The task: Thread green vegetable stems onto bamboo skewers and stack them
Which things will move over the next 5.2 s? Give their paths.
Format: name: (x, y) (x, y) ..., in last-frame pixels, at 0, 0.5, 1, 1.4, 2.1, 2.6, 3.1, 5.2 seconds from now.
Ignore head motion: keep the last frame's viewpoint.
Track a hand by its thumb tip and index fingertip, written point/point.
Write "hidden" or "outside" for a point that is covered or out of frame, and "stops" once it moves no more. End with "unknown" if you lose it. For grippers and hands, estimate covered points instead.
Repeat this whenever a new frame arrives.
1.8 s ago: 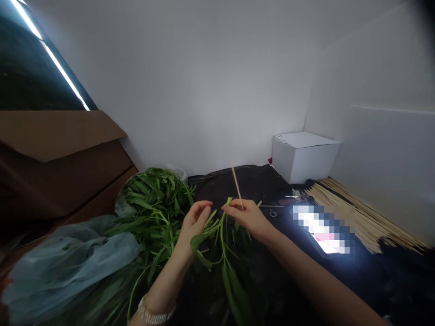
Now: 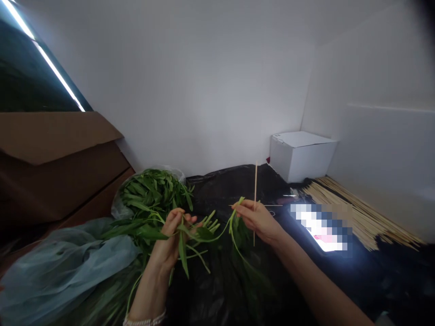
bamboo skewer: (255, 204) (234, 209) (248, 248) (248, 248) (249, 251) (249, 255) (246, 257) (253, 210)
leafy green sprig: (224, 229) (216, 243) (203, 249) (198, 249) (198, 249) (199, 251) (208, 254) (237, 221)
left hand: (187, 214)/(184, 214) (218, 231)/(220, 234) (205, 230)/(207, 226) (201, 230)/(202, 228) (200, 229)/(201, 227) (202, 231)/(202, 229) (210, 236)/(210, 247) (192, 233)/(198, 228)
right hand: (236, 205)/(232, 207) (216, 215)/(213, 218) (255, 254)/(242, 247) (254, 257)/(240, 246) (255, 259)/(241, 248) (251, 260)/(238, 250) (246, 259)/(233, 248) (345, 205)/(345, 208)

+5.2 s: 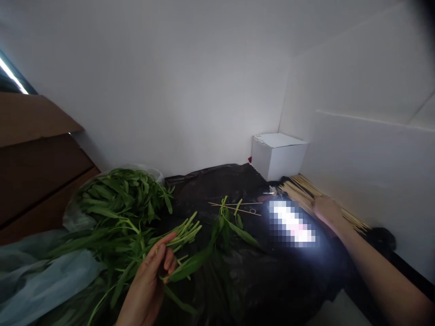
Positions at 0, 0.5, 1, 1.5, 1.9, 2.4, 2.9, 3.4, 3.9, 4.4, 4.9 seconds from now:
green stem with a single leaf: (178, 272) (177, 272) (178, 274) (161, 299) (190, 285) (192, 292) (188, 290) (178, 284) (172, 292) (177, 295) (181, 296)
small bundle of bamboo skewers: hidden (324, 200) (291, 220) (245, 249) (239, 248) stops
bamboo skewer: hidden hidden hidden hidden (227, 236) (203, 247) (215, 234) (249, 267) (247, 268) (249, 268) (250, 271)
left hand: (168, 243)/(176, 236) (166, 245)/(174, 237) (167, 243)/(173, 231) (159, 246)/(168, 254) (186, 254)/(186, 255) (197, 258)/(198, 245) (195, 260)/(198, 268) (180, 251)/(181, 246) (182, 252)/(181, 248) stops
right hand: (314, 201)/(314, 204) (328, 199)/(326, 200) unknown

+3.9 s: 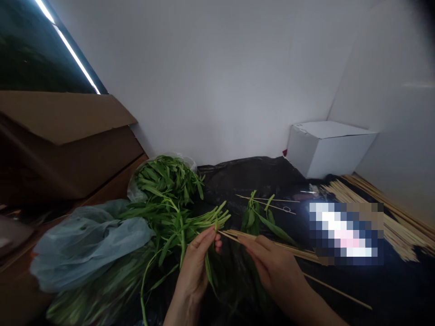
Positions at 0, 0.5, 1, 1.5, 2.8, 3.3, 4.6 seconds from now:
green stem with a single leaf: (209, 265) (212, 269) (215, 271) (218, 272) (223, 274) (243, 250) (242, 214)
bamboo skewer: (285, 264) (287, 265) (288, 267) (288, 269) (285, 274) (282, 249) (266, 197)
left hand: (217, 233)/(216, 229) (218, 233)/(217, 230) (219, 233)/(217, 231) (221, 233)/(221, 232) (226, 237)/(224, 234) (212, 235)/(214, 230) (199, 252)/(200, 246)
right hand: (250, 251)/(233, 238) (250, 252)/(234, 238) (251, 253)/(236, 241) (251, 255)/(236, 241) (253, 258)/(241, 243) (280, 247)/(268, 240) (281, 200)/(274, 194)

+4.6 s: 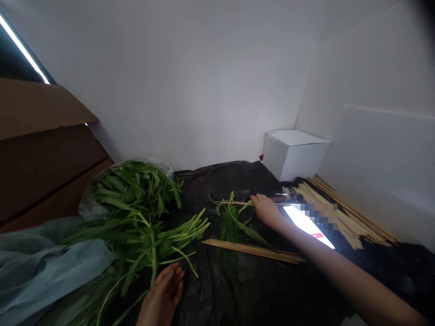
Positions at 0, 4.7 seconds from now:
left hand: (173, 274)/(174, 266) (126, 295)/(128, 292)
right hand: (259, 205)/(252, 199) (217, 267)/(209, 270)

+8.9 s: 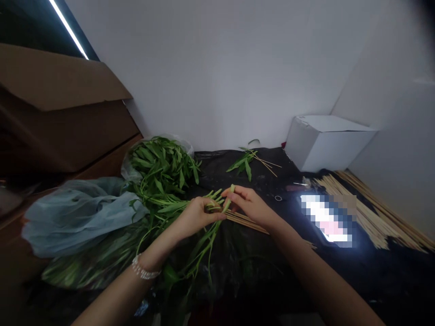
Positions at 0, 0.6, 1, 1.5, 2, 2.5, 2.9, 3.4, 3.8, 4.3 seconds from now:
thick green vegetable stalk: (223, 211) (224, 221) (228, 213) (226, 202) (228, 188) (228, 185) (237, 180) (252, 190) stops
bunch of thin green leaf stems: (203, 231) (198, 237) (203, 234) (211, 238) (209, 231) (218, 233) (212, 231) (181, 228) (210, 233) (213, 233)
left hand: (227, 216)/(223, 216) (225, 219)/(222, 225) (213, 209)/(213, 219) (230, 225)/(230, 232) (223, 212)/(221, 222) (228, 216)/(225, 225) (209, 208)/(210, 211) (184, 202)/(187, 205) (215, 215)/(214, 217) (215, 216)/(214, 217)
right hand: (227, 195)/(222, 198) (221, 205)/(222, 209) (230, 190)/(225, 192) (229, 190)/(224, 185) (224, 182)/(231, 181) (221, 182)/(226, 183) (241, 170)/(244, 174) (249, 184)/(252, 185) (247, 223)/(250, 226) (245, 209)/(244, 213)

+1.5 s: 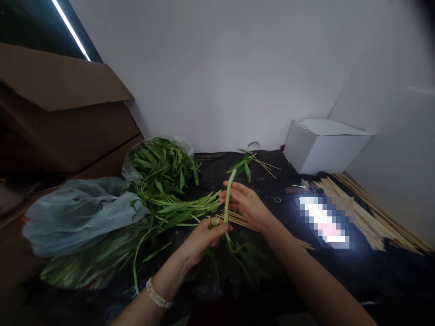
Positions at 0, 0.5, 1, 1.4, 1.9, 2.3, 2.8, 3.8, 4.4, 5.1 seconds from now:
thick green vegetable stalk: (227, 201) (230, 188) (229, 185) (238, 180) (252, 191) stops
bunch of thin green leaf stems: (212, 237) (210, 230) (218, 233) (213, 231) (182, 227) (211, 233) (213, 233) (219, 225) (216, 225) (213, 223)
bamboo skewer: hidden hidden hidden hidden hidden hidden (249, 212) (232, 209) (234, 207) (237, 223)
left hand: (231, 225)/(230, 232) (223, 212)/(221, 222) (229, 216)/(226, 225) (210, 208)/(211, 211) (186, 202)/(188, 205) (215, 215)/(214, 217) (216, 216)/(214, 218) (223, 221)/(220, 228) (218, 216)/(218, 218) (228, 223)/(221, 217)
right hand: (230, 191)/(225, 186) (225, 182)/(232, 182) (222, 183)/(226, 183) (241, 171)/(244, 175) (249, 185)/(251, 186) (247, 224)/(249, 227) (245, 210)/(243, 213) (221, 216)/(225, 216) (221, 209)/(226, 212) (219, 215)/(226, 220)

